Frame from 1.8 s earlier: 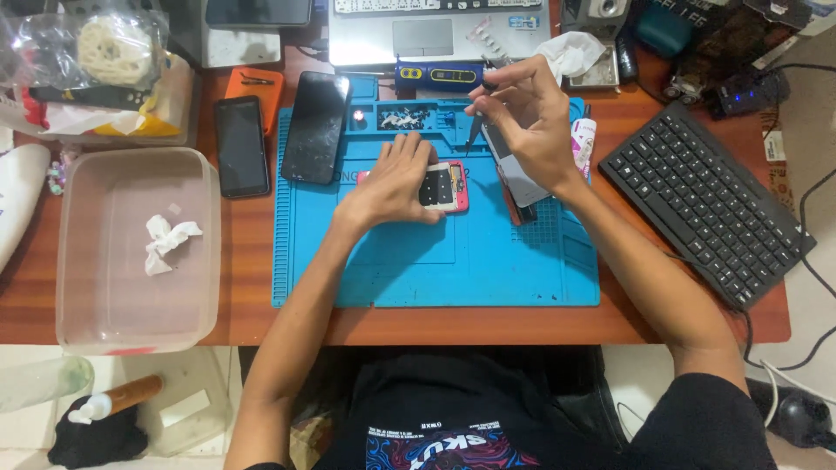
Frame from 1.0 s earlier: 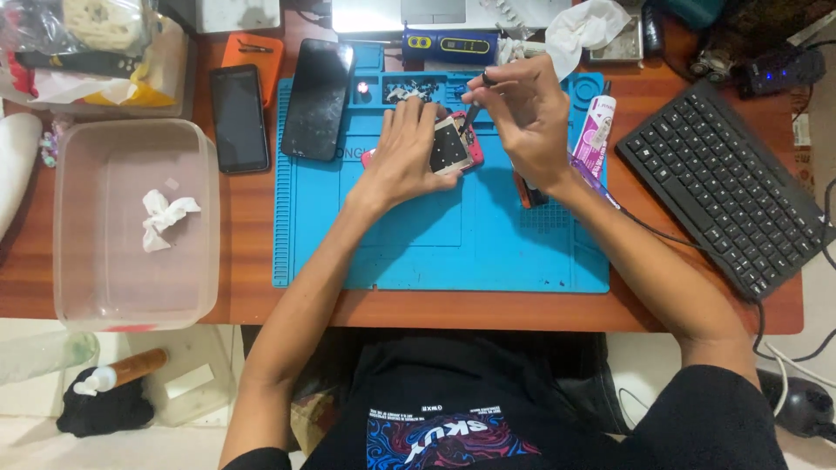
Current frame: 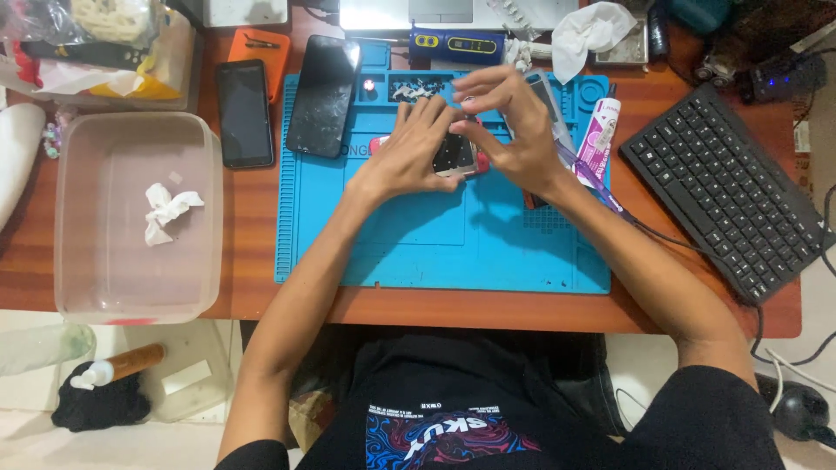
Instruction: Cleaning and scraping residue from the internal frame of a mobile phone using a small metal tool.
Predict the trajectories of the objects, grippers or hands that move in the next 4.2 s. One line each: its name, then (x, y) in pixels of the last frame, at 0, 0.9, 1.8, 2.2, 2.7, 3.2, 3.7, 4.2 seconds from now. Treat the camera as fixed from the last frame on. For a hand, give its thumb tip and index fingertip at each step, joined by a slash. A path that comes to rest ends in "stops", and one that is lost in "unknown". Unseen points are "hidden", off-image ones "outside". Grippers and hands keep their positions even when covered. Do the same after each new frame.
small dark precision screwdriver: (470, 115) (477, 122) (480, 113) (479, 121) (477, 121) (489, 100) (501, 89) (495, 97)
left hand: (462, 180)/(464, 119) (474, 173)/(468, 120) (474, 156)/(465, 133) (470, 154)/(466, 139) (473, 151)/(467, 140) (459, 140)/(457, 136) (357, 75)/(351, 78) (366, 78)/(358, 77)
right hand: (454, 126)/(465, 106) (483, 103)/(484, 97) (470, 119)/(479, 94) (482, 105)/(481, 92) (481, 107)/(479, 87) (498, 87)/(505, 68) (512, 73)/(523, 50) (508, 81)/(515, 57)

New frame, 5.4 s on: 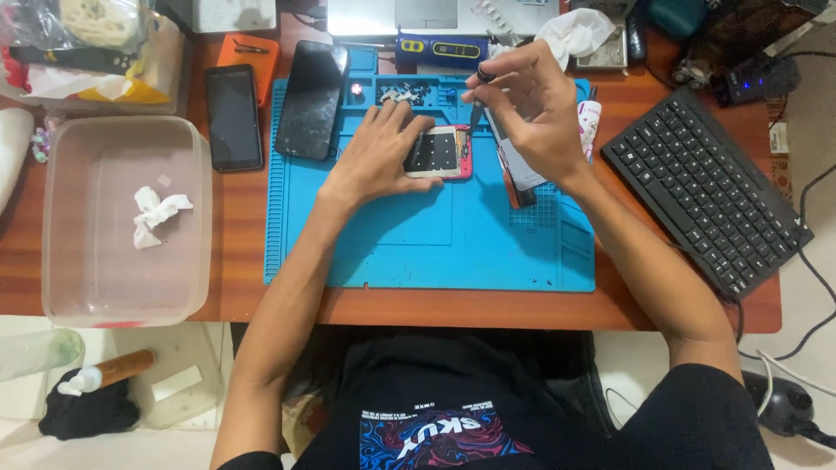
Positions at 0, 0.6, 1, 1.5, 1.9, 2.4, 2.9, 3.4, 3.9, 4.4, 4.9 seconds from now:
pink phone frame: (418, 153) (416, 161) (449, 158) (449, 188) stops
small dark precision screwdriver: (477, 108) (510, 71) (525, 58) (476, 104) (467, 109) (451, 116) (443, 120) (435, 119) (438, 121) stops
left hand: (440, 184)/(429, 124) (439, 153)/(430, 129) (430, 148)/(414, 123) (443, 159)/(434, 143) (449, 161)/(448, 119) (395, 108)/(401, 91) (422, 125)/(436, 112) (395, 100)/(410, 94) (398, 102)/(412, 96) (401, 105)/(413, 99) (404, 107)/(416, 101)
right hand: (478, 90)/(486, 70) (515, 50)/(536, 37) (534, 38)/(554, 21) (487, 80)/(502, 66) (473, 92)/(483, 75) (463, 99)/(470, 86) (439, 105)/(452, 100) (436, 102)/(436, 94) (433, 107)/(442, 96) (430, 120)/(443, 92) (424, 129)/(437, 99)

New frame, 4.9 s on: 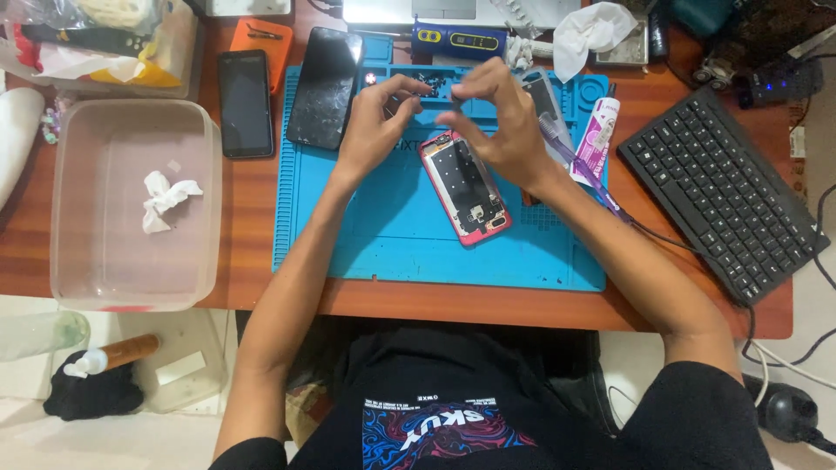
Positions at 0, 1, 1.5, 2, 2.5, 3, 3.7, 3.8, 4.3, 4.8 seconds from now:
small dark precision screwdriver: (460, 114) (477, 99) (478, 104) (477, 105) (475, 113) (460, 115) (475, 102) stops
left hand: (419, 98)/(432, 91) (427, 103)/(439, 99) (428, 102)/(439, 101) (428, 102)/(439, 101) (432, 105)/(443, 101) (473, 125)/(476, 119) (466, 123)/(472, 74) (465, 122)/(476, 101) (453, 120)/(467, 109) (457, 127)/(464, 112)
right hand: (440, 120)/(455, 90) (479, 89)/(489, 59) (478, 94)/(488, 66) (477, 94)/(488, 67) (465, 107)/(482, 90) (455, 120)/(454, 96) (478, 84)/(480, 73) (467, 99)/(479, 77) (479, 91)/(475, 75) (477, 89)/(474, 72)

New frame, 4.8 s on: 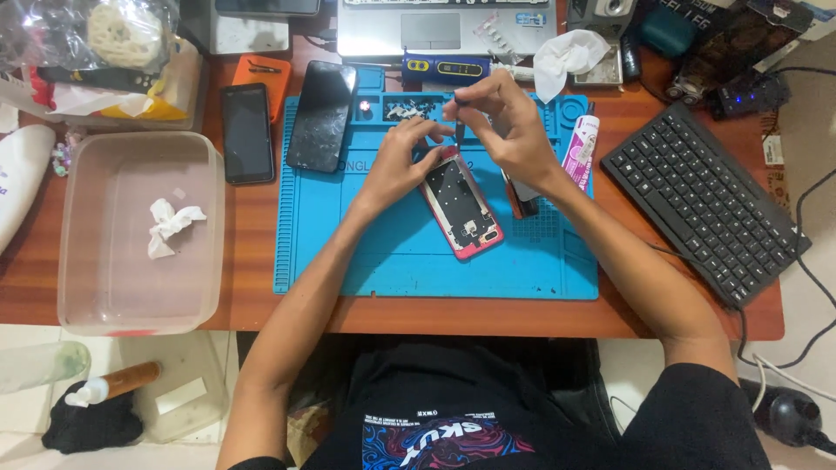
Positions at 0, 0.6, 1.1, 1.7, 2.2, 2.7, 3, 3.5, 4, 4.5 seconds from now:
small dark precision screwdriver: (460, 127) (458, 124) (456, 128) (460, 123) (479, 98) (491, 91) (488, 94) (490, 93) stops
left hand: (447, 148)/(453, 133) (447, 150)/(451, 137) (448, 148)/(452, 134) (456, 152)/(451, 143) (427, 128)/(425, 128) (363, 93)/(357, 91) (361, 91)/(359, 85) (354, 105)/(364, 103) (358, 106)/(365, 94) (393, 116)/(399, 98)
right hand: (462, 112)/(458, 97) (456, 122)/(452, 101) (457, 115)/(451, 98) (461, 108)/(465, 89) (488, 80)/(502, 63) (508, 65)/(524, 48) (503, 70)/(517, 53) (506, 68)/(519, 49) (508, 67)/(520, 49) (512, 63)/(525, 44)

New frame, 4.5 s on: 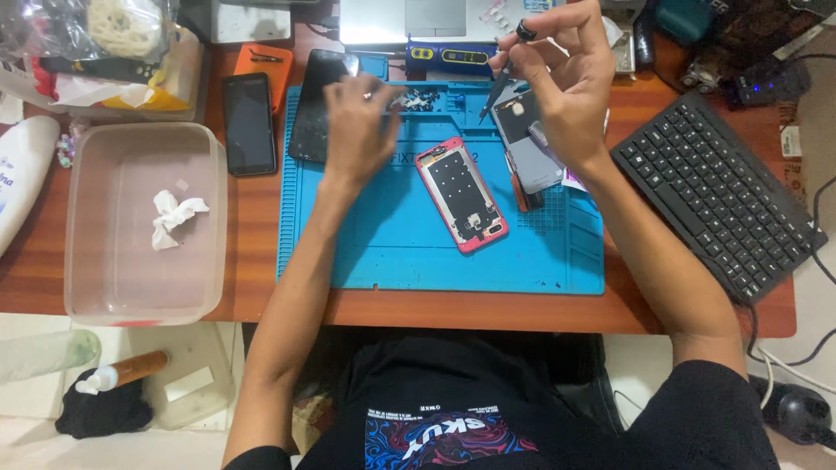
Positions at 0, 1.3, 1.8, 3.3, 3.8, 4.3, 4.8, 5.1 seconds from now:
pink phone frame: (461, 195) (444, 153) (446, 166) (459, 187) stops
small dark precision screwdriver: (502, 80) (533, 60) (503, 83) (489, 118) (485, 123) (485, 125) (486, 129) (486, 135)
left hand: (397, 107)/(402, 88) (441, 137)/(439, 106) (445, 139)/(433, 116) (453, 145)/(465, 134) (452, 144)/(464, 133) (452, 143)/(464, 133) (452, 144)/(464, 133) (458, 149)/(471, 137)
right hand: (519, 51)/(533, 30) (535, 27)/(547, 10) (501, 59)/(513, 38) (492, 95)/(505, 85) (486, 105)/(494, 94) (483, 107)/(496, 96) (484, 115)/(500, 106) (479, 125)/(498, 117)

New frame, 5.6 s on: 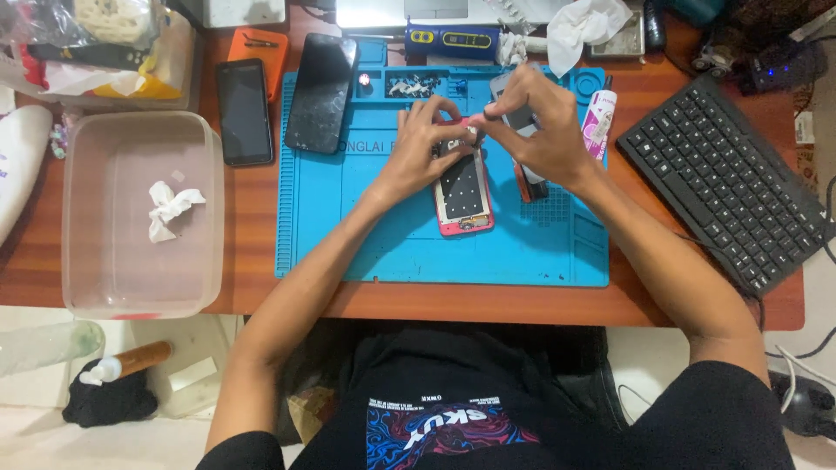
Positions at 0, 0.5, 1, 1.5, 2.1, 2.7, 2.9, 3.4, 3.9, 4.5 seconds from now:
small dark precision screwdriver: (486, 127) (488, 117) (482, 115) (482, 118) (486, 110) (481, 114) (487, 104) (501, 81) (500, 84) (490, 93)
left hand: (474, 152)/(478, 137) (480, 149)/(473, 140) (478, 146)/(475, 131) (478, 149)/(475, 132) (477, 157)/(477, 128) (476, 158)/(474, 127) (474, 152)/(474, 130) (359, 72)/(361, 67) (348, 65)/(356, 62) (387, 88)/(403, 79)
right hand: (472, 120)/(494, 113) (482, 104)/(497, 92) (483, 102)/(489, 93) (485, 102)/(492, 94) (486, 99)/(490, 84) (476, 107)/(481, 85) (492, 90)/(498, 73) (521, 60)/(538, 43) (513, 66)/(528, 48) (495, 76)/(506, 62)

